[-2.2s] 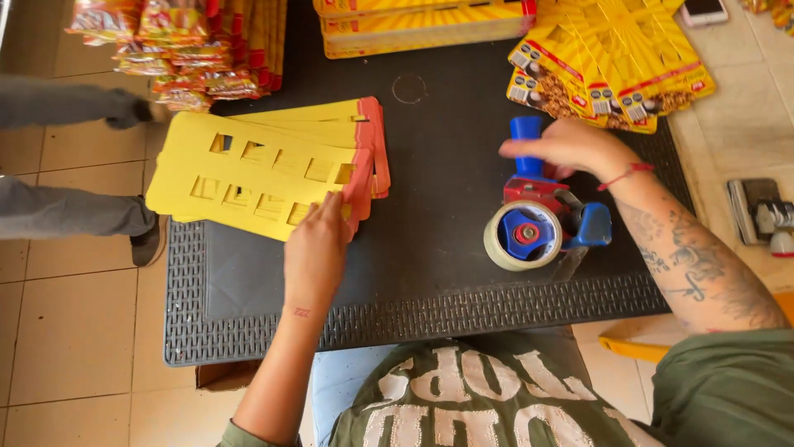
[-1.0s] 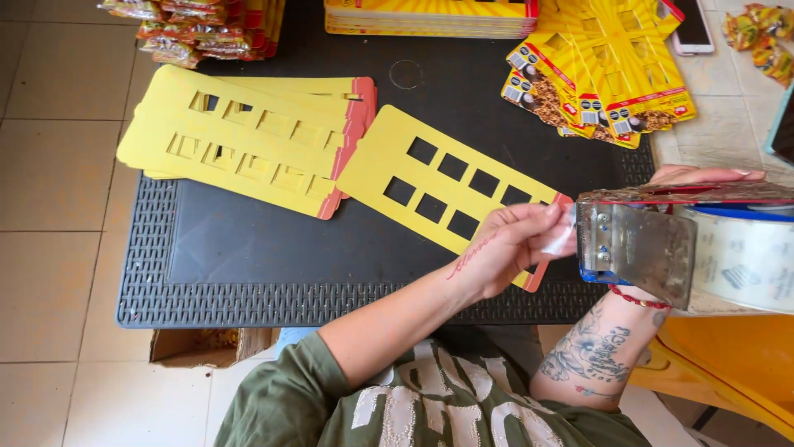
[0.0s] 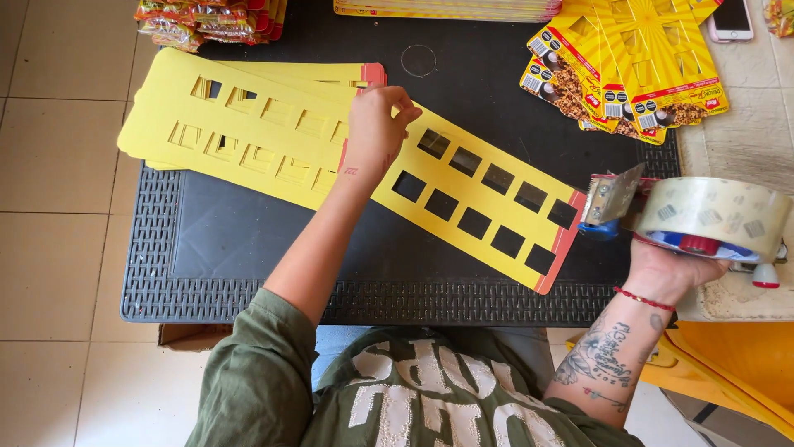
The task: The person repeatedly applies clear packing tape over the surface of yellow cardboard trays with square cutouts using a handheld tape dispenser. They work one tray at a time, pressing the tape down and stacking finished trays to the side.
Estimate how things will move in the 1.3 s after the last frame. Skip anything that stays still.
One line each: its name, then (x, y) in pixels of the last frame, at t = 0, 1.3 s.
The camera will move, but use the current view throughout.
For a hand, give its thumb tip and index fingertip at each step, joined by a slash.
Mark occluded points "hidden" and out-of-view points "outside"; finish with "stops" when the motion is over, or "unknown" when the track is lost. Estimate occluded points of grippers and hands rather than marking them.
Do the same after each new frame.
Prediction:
red and blue tape dispenser: (689, 217) (724, 244)
yellow cardboard tray with square cutouts: (474, 199) (489, 212)
left hand: (416, 108)/(413, 115) (483, 240)/(483, 149)
right hand: (739, 241)/(715, 199) (781, 200)/(790, 186)

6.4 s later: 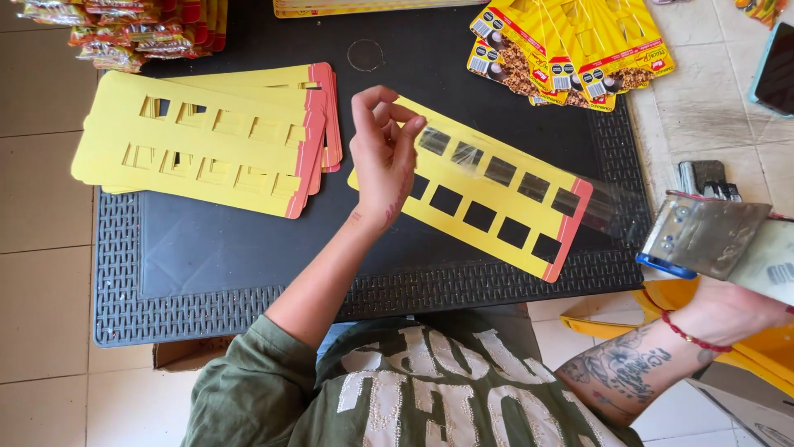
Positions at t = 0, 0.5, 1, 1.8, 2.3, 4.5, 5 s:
red and blue tape dispenser: hidden (682, 233) (656, 211) (642, 200) (643, 201) hidden (669, 168)
yellow cardboard tray with square cutouts: (471, 189) (471, 189) (478, 187) (473, 184) (461, 183) (444, 153) (444, 153)
left hand: (413, 116)/(391, 98) (406, 101)/(392, 77) (411, 113)/(419, 90) (409, 113)/(397, 68) (532, 211)/(545, 178) (523, 178)/(528, 186) (364, 148)/(358, 166)

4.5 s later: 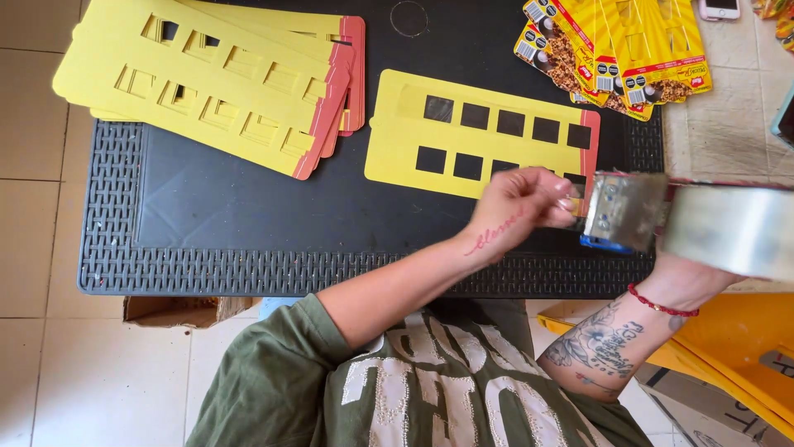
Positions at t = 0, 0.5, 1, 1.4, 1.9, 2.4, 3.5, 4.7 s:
red and blue tape dispenser: hidden (697, 194) (665, 184) (656, 183) (650, 179) (649, 178) (636, 183) (690, 285)
yellow cardboard tray with square cutouts: (481, 140) (481, 140) (486, 147) (484, 148) (483, 147) (484, 150) (477, 152) (471, 167)
left hand: (568, 183)/(571, 192) (409, 125)/(398, 143) (403, 152)/(398, 146) (404, 153)/(398, 144) (403, 157)/(389, 133) (395, 162)/(399, 134) (545, 234)/(547, 164) (467, 157)/(467, 109)

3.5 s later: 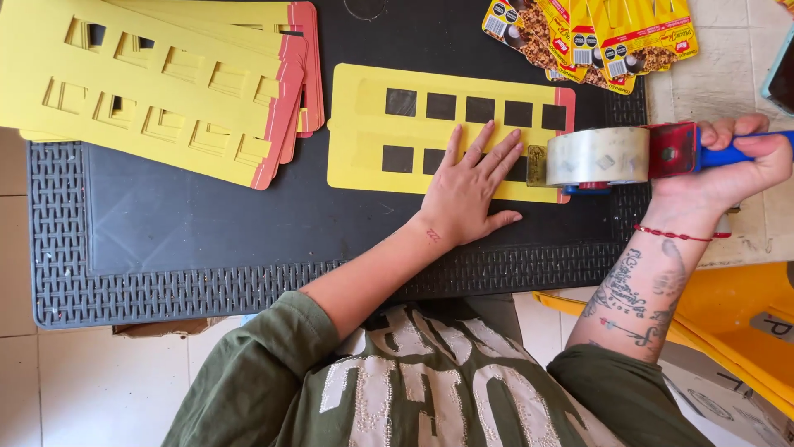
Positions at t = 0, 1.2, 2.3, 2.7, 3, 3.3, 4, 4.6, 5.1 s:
red and blue tape dispenser: (620, 156) (679, 259) hidden hidden hidden (702, 151) (644, 180) (677, 151) (660, 138)
yellow cardboard tray with square cutouts: (452, 134) (448, 152) (565, 16) stops
yellow cardboard tray with square cutouts: (139, 87) (139, 87) (151, 79) (136, 110) (374, 136) (457, 196) stops
left hand: (526, 218)/(525, 144) (440, 142)/(437, 89) (307, 139)/(256, 74) (281, 160)/(240, 103) (512, 248)/(470, 158) (570, 232)/(524, 171) (509, 172)/(514, 186) (352, 191)/(359, 198) (363, 185)/(340, 167)
right hand: (752, 139)/(742, 141) outside unknown

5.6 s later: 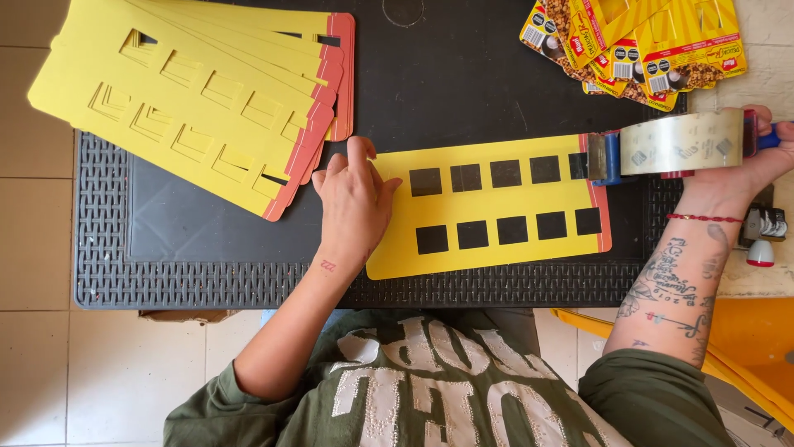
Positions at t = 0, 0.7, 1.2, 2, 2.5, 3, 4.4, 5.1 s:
red and blue tape dispenser: (676, 147) (672, 144) (670, 142) (665, 151) (642, 173) outside (710, 237) (715, 245)
yellow cardboard tray with square cutouts: (486, 206) (485, 206) (483, 209) (481, 209) (479, 205) (484, 175) (505, 174) (505, 174)
left hand: (393, 182)/(374, 162) (393, 180)/(372, 164) (388, 186)/(367, 172) (529, 250)/(531, 172) (523, 247)/(526, 173) (534, 207)/(559, 141) (417, 163)/(415, 162) (422, 175)/(394, 149)
right hand: (779, 123)/(776, 140) (783, 117)/(778, 135) (785, 117)/(777, 133) (787, 107)/(776, 122) (764, 92)/(744, 82) outside outside outside

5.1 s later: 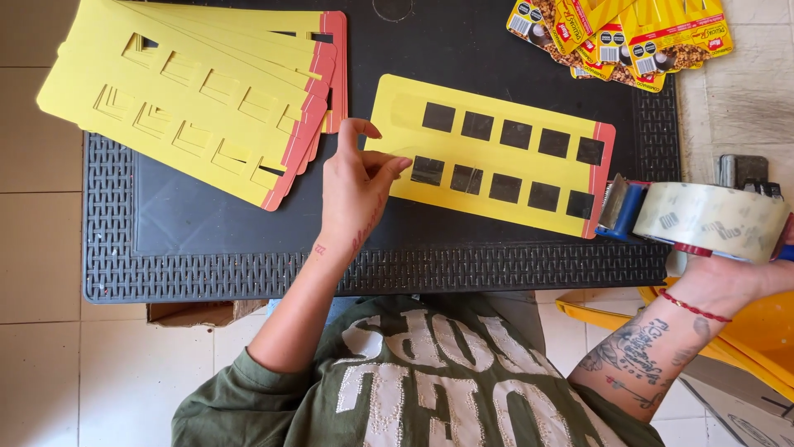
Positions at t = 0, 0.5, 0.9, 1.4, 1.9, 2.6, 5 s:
red and blue tape dispenser: (701, 221) (706, 230) (685, 211) (675, 206) (674, 205) (664, 198) (688, 278)
yellow cardboard tray with square cutouts: (488, 156) (488, 156) (488, 156) (487, 154) (487, 155) (482, 157) outside
left hand: (405, 159)/(377, 135) (395, 163)/(357, 139) (403, 156)/(381, 136) (400, 152)/(384, 136) (399, 151)/(384, 144) (465, 214)/(490, 173) outside
right hand: outside/(785, 239) outside/(788, 218) outside/(782, 237) (792, 224)/(771, 232) outside/(768, 222) (789, 221)/(763, 219) outside

